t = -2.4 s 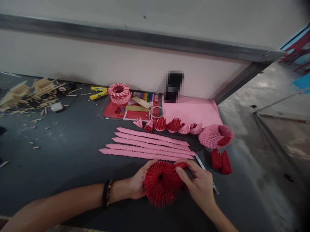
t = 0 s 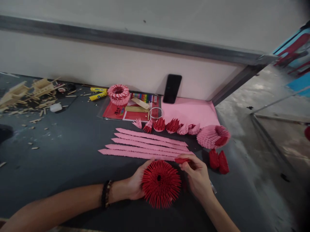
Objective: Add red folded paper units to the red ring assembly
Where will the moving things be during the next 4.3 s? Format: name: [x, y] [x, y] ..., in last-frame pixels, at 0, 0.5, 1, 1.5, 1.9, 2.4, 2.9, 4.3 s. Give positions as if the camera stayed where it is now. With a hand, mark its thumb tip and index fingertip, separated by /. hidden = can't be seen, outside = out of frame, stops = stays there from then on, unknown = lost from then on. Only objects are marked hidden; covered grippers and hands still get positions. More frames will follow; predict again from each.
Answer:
small bunch of red folded paper units: [182, 160] [179, 163] [177, 165] [177, 164] [178, 163] [178, 164] [179, 167] [177, 168]
right hand: [181, 162]/[180, 158] [180, 163]/[177, 158] [179, 163]/[176, 159] [179, 163]/[177, 159] [177, 164]/[175, 160] [177, 165]/[175, 161] [176, 167]/[174, 165] [175, 170]/[171, 166]

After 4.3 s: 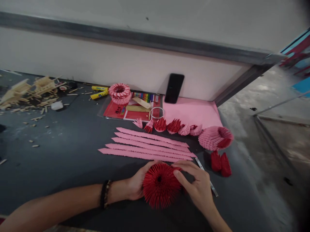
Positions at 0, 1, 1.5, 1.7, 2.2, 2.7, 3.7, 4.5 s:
red paper ring assembly: [161, 185] [161, 181] [160, 185] [160, 181] [160, 179] [162, 185] stops
small bunch of red folded paper units: [177, 169] [182, 173] [185, 175] [189, 176] [192, 172] [179, 166] [177, 169] [188, 175]
left hand: [159, 161]/[166, 168] [151, 156]/[170, 164] [154, 160]/[173, 166] [154, 158]/[171, 162] [151, 155]/[168, 159] [159, 161]/[172, 166] [158, 161]/[170, 172] [157, 162]/[170, 172]
right hand: [175, 171]/[172, 167] [186, 162]/[181, 164] [173, 170]/[171, 171] [174, 169]/[173, 170] [189, 164]/[181, 161] [178, 167]/[177, 163] [178, 166]/[180, 172] [177, 169]/[175, 168]

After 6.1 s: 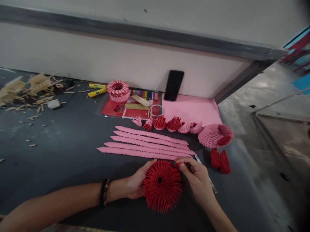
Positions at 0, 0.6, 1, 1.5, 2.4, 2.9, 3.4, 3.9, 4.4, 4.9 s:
right hand: [179, 163]/[176, 163] [175, 166]/[173, 165] [175, 166]/[174, 165] [182, 162]/[180, 161] [178, 166]/[174, 165] [177, 165]/[174, 166] [178, 164]/[174, 166] [179, 163]/[175, 164] [177, 165]/[173, 165] [173, 168]/[173, 168]

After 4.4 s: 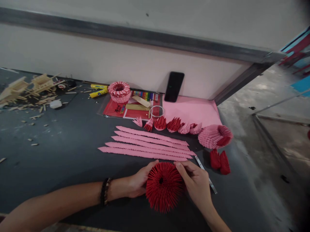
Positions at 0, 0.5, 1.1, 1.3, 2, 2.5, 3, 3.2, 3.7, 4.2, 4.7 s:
red paper ring assembly: [164, 186] [164, 187] [161, 178] [160, 175] [162, 175] [162, 179] [163, 182] [162, 183] [162, 183] [161, 177] [164, 178]
left hand: [160, 161]/[171, 174] [160, 161]/[169, 175] [158, 156]/[168, 163] [156, 155]/[170, 159] [157, 157]/[168, 160] [160, 160]/[170, 162] [159, 156]/[172, 164] [160, 161]/[169, 167] [160, 161]/[169, 165] [158, 157]/[165, 160] [156, 155]/[168, 159]

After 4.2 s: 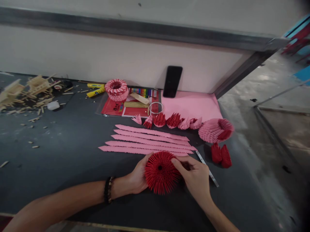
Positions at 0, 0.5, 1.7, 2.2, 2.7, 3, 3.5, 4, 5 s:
red paper ring assembly: [162, 173] [165, 173] [162, 175] [161, 170] [161, 168] [160, 169] [159, 166] [163, 168] [158, 167]
left hand: [158, 154]/[166, 156] [156, 151]/[169, 155] [157, 154]/[168, 156] [156, 153]/[164, 156] [153, 150]/[162, 150] [154, 151]/[164, 154] [152, 150]/[159, 149] [151, 149]/[163, 146] [153, 151]/[161, 150]

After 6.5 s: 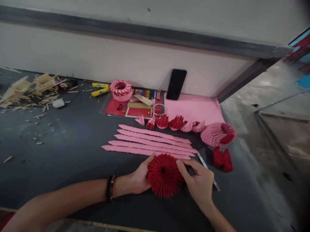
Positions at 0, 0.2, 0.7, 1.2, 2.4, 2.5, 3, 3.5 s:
red paper ring assembly: [165, 175] [165, 176] [163, 170] [163, 169] [160, 170] [160, 170] [163, 174] [164, 184]
left hand: [160, 155]/[169, 161] [161, 157]/[168, 163] [158, 152]/[164, 156] [156, 152]/[164, 154] [155, 151]/[165, 156] [155, 151]/[166, 155] [155, 151]/[170, 152] [159, 156]/[172, 164]
right hand: [179, 162]/[177, 162] [178, 163]/[177, 161] [177, 163]/[176, 160] [178, 163]/[177, 161] [183, 168]/[176, 167] [184, 170]/[177, 171] [186, 166]/[177, 165] [181, 162]/[179, 159]

